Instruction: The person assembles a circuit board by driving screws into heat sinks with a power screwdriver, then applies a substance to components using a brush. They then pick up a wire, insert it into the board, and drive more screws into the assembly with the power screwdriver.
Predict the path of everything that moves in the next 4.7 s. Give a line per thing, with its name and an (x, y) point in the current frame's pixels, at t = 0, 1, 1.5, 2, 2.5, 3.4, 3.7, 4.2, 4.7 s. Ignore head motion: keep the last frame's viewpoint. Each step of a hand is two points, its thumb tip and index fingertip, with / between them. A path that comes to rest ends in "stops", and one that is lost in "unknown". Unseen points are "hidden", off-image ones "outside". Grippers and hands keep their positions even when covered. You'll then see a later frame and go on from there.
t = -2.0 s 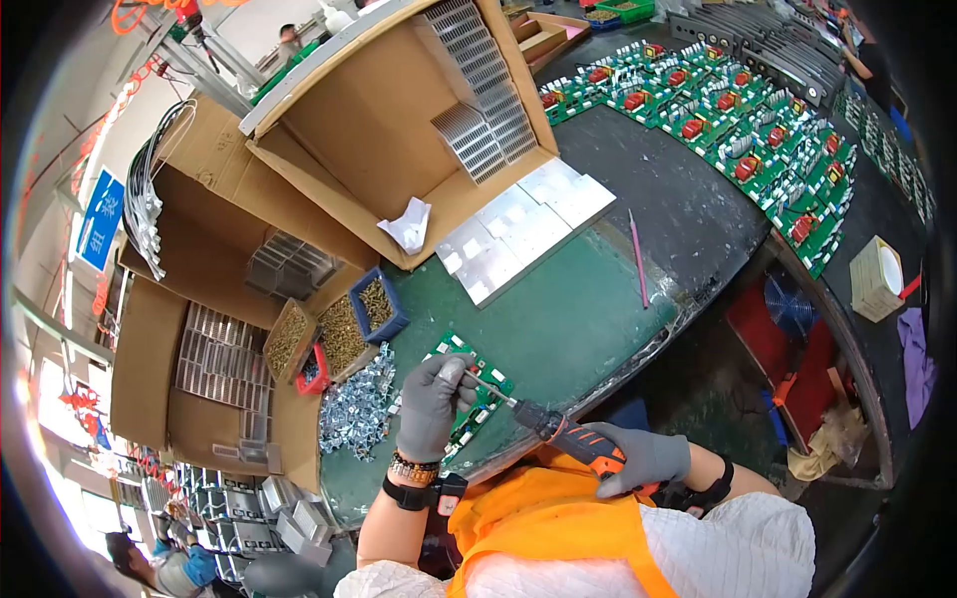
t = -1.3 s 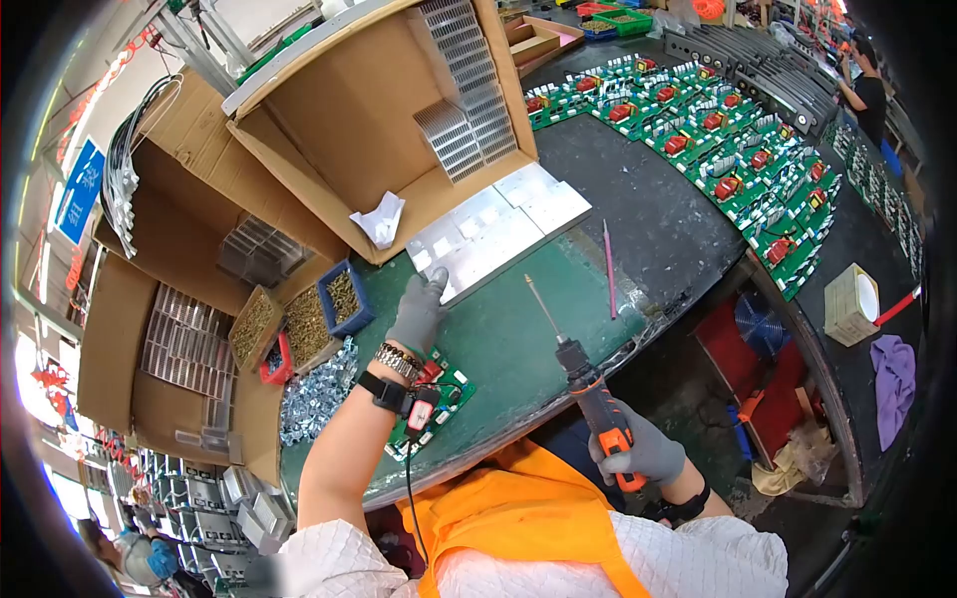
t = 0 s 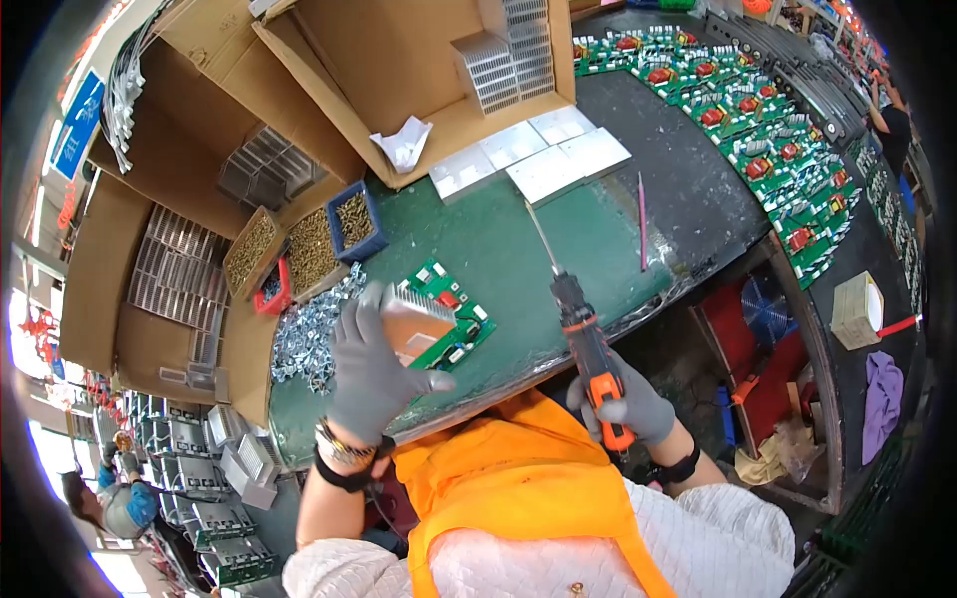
orange and black power screwdriver: (589, 353) (505, 314) (491, 320) (495, 307) (458, 296) (453, 324) (487, 323) (525, 386) (496, 379)
green circuit board: (443, 318) (443, 318) (443, 318) (443, 318) (443, 318) (443, 318) (391, 336) (365, 292) (371, 287)
large aluminum heat sink: (414, 323) (428, 334) (429, 335) (426, 335) (424, 335) (415, 357) (425, 345) (361, 250) (364, 242)
brass screw: (528, 205) (444, 192) (425, 208) (457, 168) (370, 200) (354, 208) (401, 177) (420, 267) (401, 270)
left hand: (455, 387)/(385, 286) (454, 382)/(405, 320) (456, 382)/(406, 322) (455, 377)/(404, 319) (453, 376)/(403, 321) (421, 381)/(398, 343) (427, 375)/(409, 320) (368, 301)/(368, 245) (365, 289)/(368, 243)
right hand: (597, 415)/(578, 349) (499, 372)/(513, 313) (487, 377)/(501, 319) (479, 362)/(488, 315) (461, 351)/(467, 297) (466, 388)/(460, 338) (493, 396)/(485, 331) (530, 450)/(528, 371) (499, 439)/(498, 376)

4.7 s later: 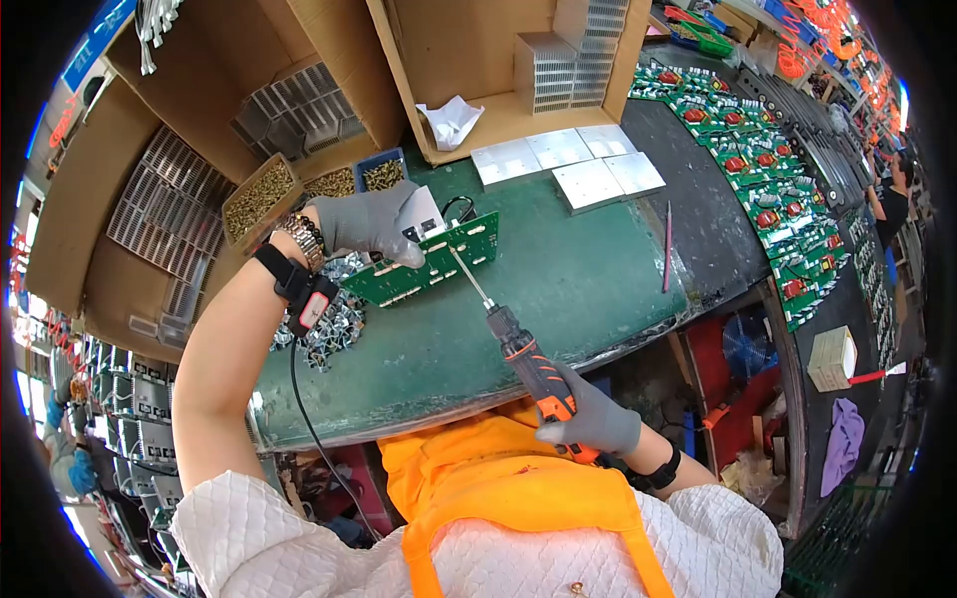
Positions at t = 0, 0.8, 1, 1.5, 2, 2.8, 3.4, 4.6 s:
orange and black power screwdriver: (537, 375) (517, 383) (528, 386) (533, 269) (538, 278) (533, 272) (520, 277) (501, 268)
green circuit board: (426, 262) (426, 260) (428, 266) (446, 322) stops
large aluminum heat sink: (419, 212) (416, 213) (416, 219) (428, 281) (410, 298) (410, 298) (410, 298) hidden
left hand: (414, 262)/(416, 214) (418, 265)/(417, 213) (419, 272)/(414, 222) (440, 342)/(422, 255) (351, 224)/(352, 203) (328, 198)/(328, 195) (392, 103)/(405, 112) (412, 107)/(404, 134)
right hand: (539, 435)/(533, 373) (523, 447)/(506, 406) (542, 450)/(518, 408) (534, 351)/(525, 279) (534, 350)/(522, 283) (532, 348)/(519, 294) (527, 350)/(513, 278) (498, 337)/(493, 285)

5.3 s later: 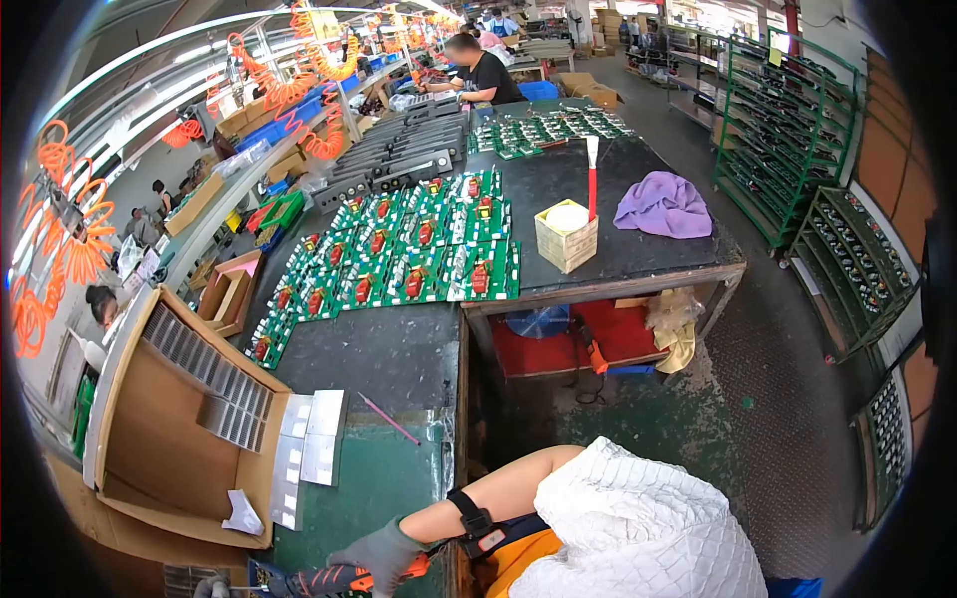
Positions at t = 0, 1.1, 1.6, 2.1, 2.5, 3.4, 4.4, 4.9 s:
orange and black power screwdriver: (332, 579) hidden hidden (387, 589) outside outside (365, 591) (322, 594)
green circuit board: hidden hidden hidden (332, 586) outside outside outside outside
brass screw: hidden hidden hidden (248, 583) outside outside hidden hidden

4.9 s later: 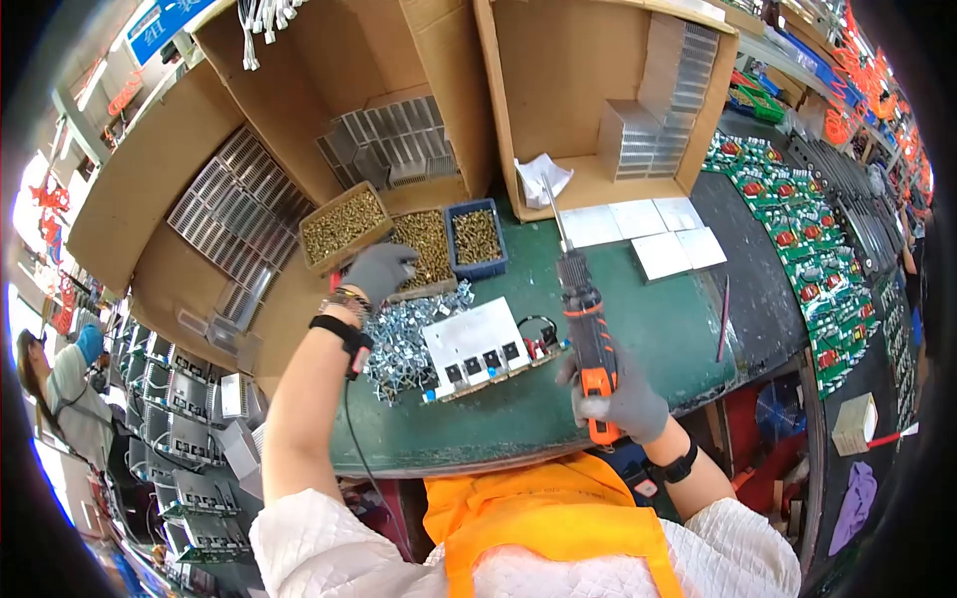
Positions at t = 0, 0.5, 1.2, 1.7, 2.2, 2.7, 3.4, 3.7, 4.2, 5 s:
orange and black power screwdriver: (589, 338) (586, 339) (579, 340) (587, 340) (589, 342) (588, 343) (597, 352) (599, 362) (599, 363) (600, 348)
green circuit board: (496, 375) (496, 375) (496, 375) (496, 375) (496, 375) (496, 375) (496, 375) (496, 375) (496, 375) (511, 402)
large aluminum heat sink: (473, 338) (473, 338) (473, 338) (473, 338) (473, 338) (473, 338) (473, 338) (473, 338) (473, 338) (482, 370)
small aluminum heat sink: hidden hidden hidden hidden (214, 340) (209, 333) (443, 248) (566, 296) (551, 324) (537, 335)
brass screw: hidden hidden (463, 218) (470, 227) (486, 209) (497, 198) (561, 185) (576, 191) (577, 189) (596, 186)
left hand: (412, 275)/(416, 252) (429, 254)/(432, 246) (445, 203)/(463, 209) (465, 211)/(474, 218) (281, 294)/(276, 290) (250, 336)/(230, 328) (415, 236)/(417, 200) (571, 276)/(578, 252) (552, 301)/(561, 301) (533, 311)/(536, 307)
right hand: (580, 408)/(571, 339) (582, 409)/(576, 340) (582, 410)/(580, 332) (590, 415)/(597, 336) (585, 417)/(592, 335) (583, 418)/(590, 337) (579, 424)/(582, 358) (581, 431)/(582, 363) (580, 430)/(580, 363) (579, 412)/(579, 355)

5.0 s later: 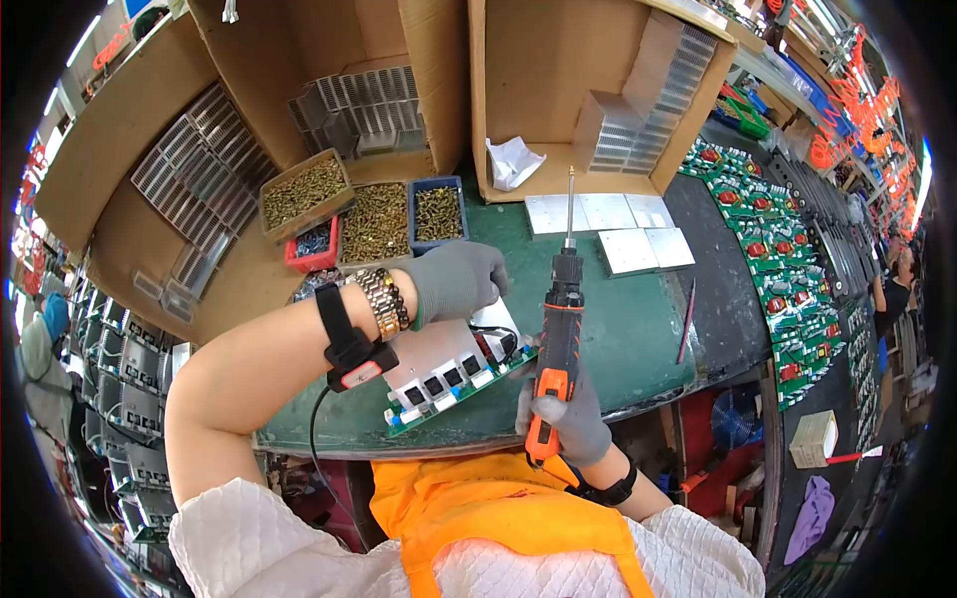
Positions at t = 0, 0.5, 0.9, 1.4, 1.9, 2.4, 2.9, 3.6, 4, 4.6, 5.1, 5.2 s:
orange and black power screwdriver: (559, 339) (543, 330) (579, 402) (564, 432) (587, 429) (574, 440) (573, 440) (571, 440) (567, 439) (573, 437) stops
green circuit board: (462, 389) (444, 385) (423, 348) (425, 348) (425, 349) (429, 355) (435, 360) stops
large aluminum heat sink: (434, 353) (415, 371) (394, 319) (383, 315) (383, 320) (387, 327) (401, 326) (401, 330) (401, 334) (401, 342) stops
small aluminum heat sink: (493, 320) (498, 331) (477, 293) (475, 285) (479, 286) (487, 294) (491, 311) (481, 311) stops
brass screw: (571, 170) (550, 161) (525, 233) (483, 316) (492, 315) (487, 321) (488, 326) (488, 326) (487, 328) (495, 323) stops
left hand: (492, 295)/(495, 291) (496, 383)/(484, 293) (471, 335)/(467, 279) (467, 327)/(460, 281) (465, 329)/(463, 282) (472, 336)/(464, 283) (478, 305)/(479, 287) (466, 285)/(468, 285) (469, 279)/(473, 283) (463, 280)/(465, 283) stops
right hand: (534, 405)/(537, 345) (522, 394)/(520, 346) (570, 458)/(572, 391) (562, 487)/(564, 422) (609, 475)/(574, 446) (580, 496)/(567, 436) (577, 499)/(572, 432) (573, 496)/(571, 429) (569, 494)/(569, 428) (575, 497)/(571, 433) (582, 489)/(574, 423) unknown

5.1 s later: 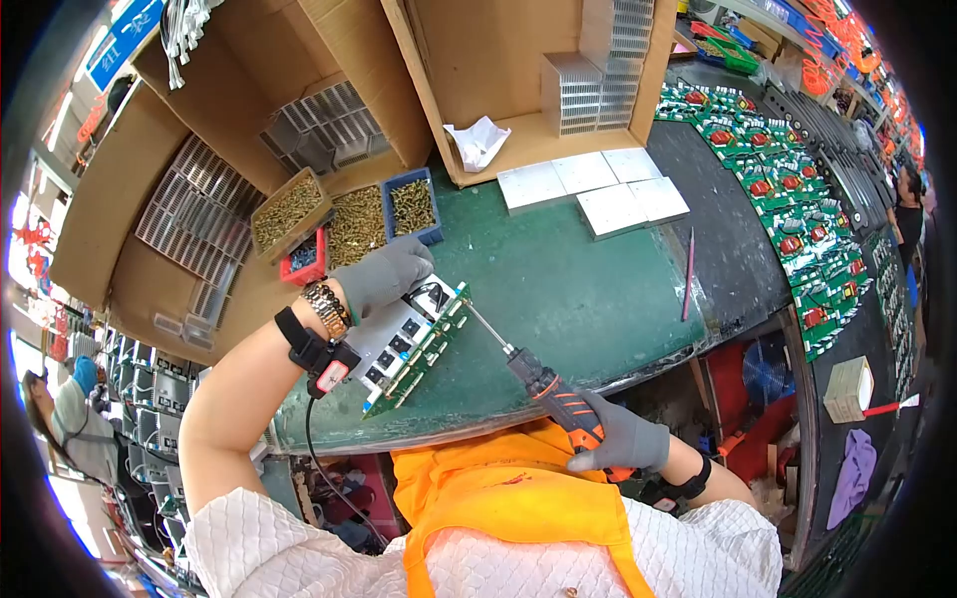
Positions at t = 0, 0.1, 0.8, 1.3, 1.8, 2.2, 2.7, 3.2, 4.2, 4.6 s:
orange and black power screwdriver: (567, 408) (566, 408) (562, 409) (563, 409) (571, 408) (587, 403) (591, 401) (579, 404) stops
left hand: (426, 273)/(429, 277) (426, 270)/(430, 275) (424, 265)/(428, 268) (424, 264)/(430, 267) (446, 274)/(439, 270) (463, 320)/(436, 277) (464, 321)/(442, 281) (462, 280)/(440, 289) (468, 311)/(437, 275) (473, 310)/(441, 280)

